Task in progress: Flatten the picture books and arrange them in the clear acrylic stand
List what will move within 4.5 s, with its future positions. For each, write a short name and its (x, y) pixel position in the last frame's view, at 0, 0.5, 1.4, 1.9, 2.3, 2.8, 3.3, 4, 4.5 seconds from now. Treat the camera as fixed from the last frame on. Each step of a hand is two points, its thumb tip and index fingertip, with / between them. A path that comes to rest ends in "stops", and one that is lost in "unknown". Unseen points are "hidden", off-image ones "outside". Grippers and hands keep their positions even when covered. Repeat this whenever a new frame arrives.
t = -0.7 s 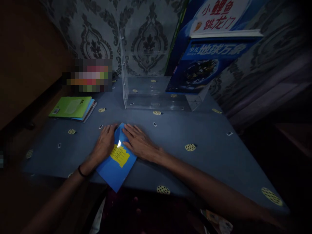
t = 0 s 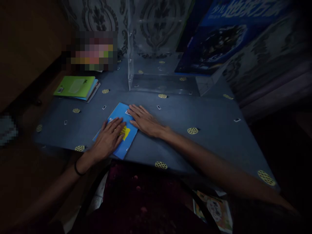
blue book with yellow heart: (118, 130) (118, 118) (122, 115) (122, 122) (123, 147) (136, 128) (131, 115) (133, 120) (133, 120)
left hand: (123, 133)/(127, 124) (120, 117)/(123, 111) (122, 120)/(125, 113) (117, 145)/(126, 124) (112, 158)/(125, 150) (115, 131)/(118, 130) (121, 93)/(120, 95) (127, 108)/(129, 104) (126, 108)/(129, 103)
right hand: (129, 121)/(126, 111) (124, 123)/(121, 110) (123, 153)/(119, 137) (138, 135)/(135, 119) (147, 164)/(138, 151) (140, 133)/(136, 126) (139, 127)/(141, 126) (147, 118)/(150, 123) (131, 109)/(129, 101)

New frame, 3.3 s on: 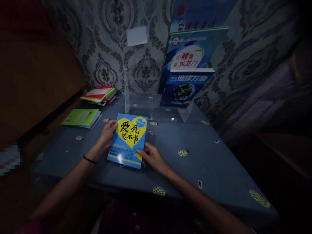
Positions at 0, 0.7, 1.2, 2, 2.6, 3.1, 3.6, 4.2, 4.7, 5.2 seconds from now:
blue book with yellow heart: (128, 140) (130, 145) stops
left hand: (121, 122)/(119, 124) (125, 135)/(127, 131) (124, 135)/(127, 129) (136, 132)/(139, 128) (129, 136)/(131, 132) (123, 133)/(125, 131) (137, 137)/(137, 135) (143, 138)/(137, 133) (139, 134)/(137, 130) (136, 135)/(137, 129)
right hand: (135, 151)/(137, 150) (142, 142)/(145, 147) (129, 135)/(126, 128) (138, 151)/(135, 139) (141, 173)/(131, 159) (140, 158)/(136, 147) (148, 140)/(145, 134) (151, 134)/(152, 130) (140, 137)/(141, 129) (147, 140)/(146, 135)

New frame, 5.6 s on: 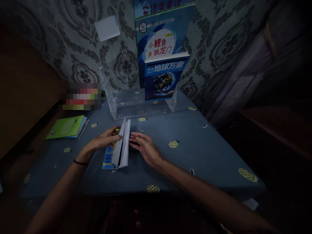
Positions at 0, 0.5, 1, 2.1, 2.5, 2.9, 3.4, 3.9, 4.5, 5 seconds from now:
blue book with yellow heart: (117, 147) (114, 147) (114, 147) (114, 150) (114, 150) (114, 149) (112, 148) (112, 149) (111, 149) (109, 149)
left hand: (123, 137)/(124, 131) (129, 142)/(124, 139) (118, 146)/(119, 147) (123, 148)/(122, 152) (121, 149)/(121, 153) (120, 155)/(122, 153) (123, 168)/(123, 154) (117, 171)/(118, 160) (116, 164)/(117, 163) (117, 167)/(119, 162)
right hand: (134, 137)/(132, 134) (129, 147)/(124, 139) (128, 147)/(123, 141) (137, 135)/(133, 131) (138, 135)/(134, 130) (141, 137)/(130, 126) (139, 140)/(130, 133) (129, 137)/(124, 129) (124, 150)/(116, 149) (122, 155)/(114, 155)

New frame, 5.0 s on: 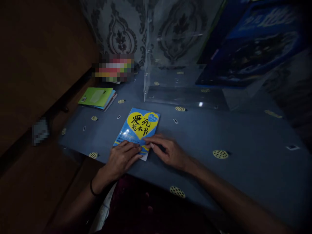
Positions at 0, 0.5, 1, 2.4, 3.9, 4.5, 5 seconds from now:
blue book with yellow heart: (137, 133) (136, 132) (139, 134) (136, 130) (137, 129) (146, 131) (147, 129)
left hand: (142, 155)/(144, 149) (141, 159)/(141, 151) (142, 144)/(148, 139) (136, 114)/(136, 108) (138, 119)/(139, 104) (143, 116)/(145, 107) (146, 116)/(146, 109)
right hand: (151, 144)/(141, 141) (145, 159)/(132, 154) (145, 156)/(136, 152) (153, 130)/(148, 126) (154, 125)/(166, 108) (157, 128)/(156, 125) (157, 126)/(156, 122)

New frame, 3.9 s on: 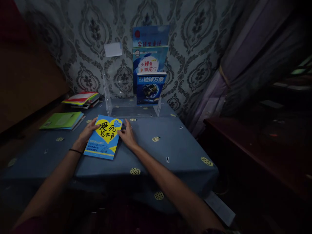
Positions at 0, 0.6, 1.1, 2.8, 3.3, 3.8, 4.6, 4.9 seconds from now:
blue book with yellow heart: (104, 136) (110, 135) (111, 133) (130, 124) (125, 124) (129, 124) (148, 103) (150, 91)
left hand: (103, 126)/(103, 118) (107, 125)/(109, 120) (109, 124)/(110, 122) (123, 128)/(124, 120) (122, 130)/(123, 124) (122, 123)/(121, 118) (147, 98)/(140, 97) (147, 88)/(141, 85)
right hand: (116, 131)/(123, 119) (116, 129)/(117, 129) (116, 128)/(117, 128) unknown

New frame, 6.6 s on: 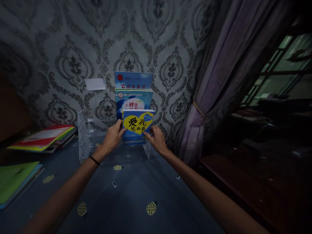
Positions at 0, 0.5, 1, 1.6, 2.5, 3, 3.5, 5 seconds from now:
left hand: (126, 129)/(123, 128) (126, 130)/(125, 128) (125, 130)/(124, 126) (123, 132)/(122, 130) (125, 134)/(121, 132) (127, 131)/(121, 126) (126, 130)/(122, 125) (124, 127)/(120, 114)
right hand: (145, 132)/(148, 133) (144, 124)/(148, 126) (141, 126)/(147, 127) (143, 126)/(147, 130) (144, 129)/(145, 123) (145, 121)/(145, 115) (145, 120)/(145, 114) (144, 115)/(143, 110)

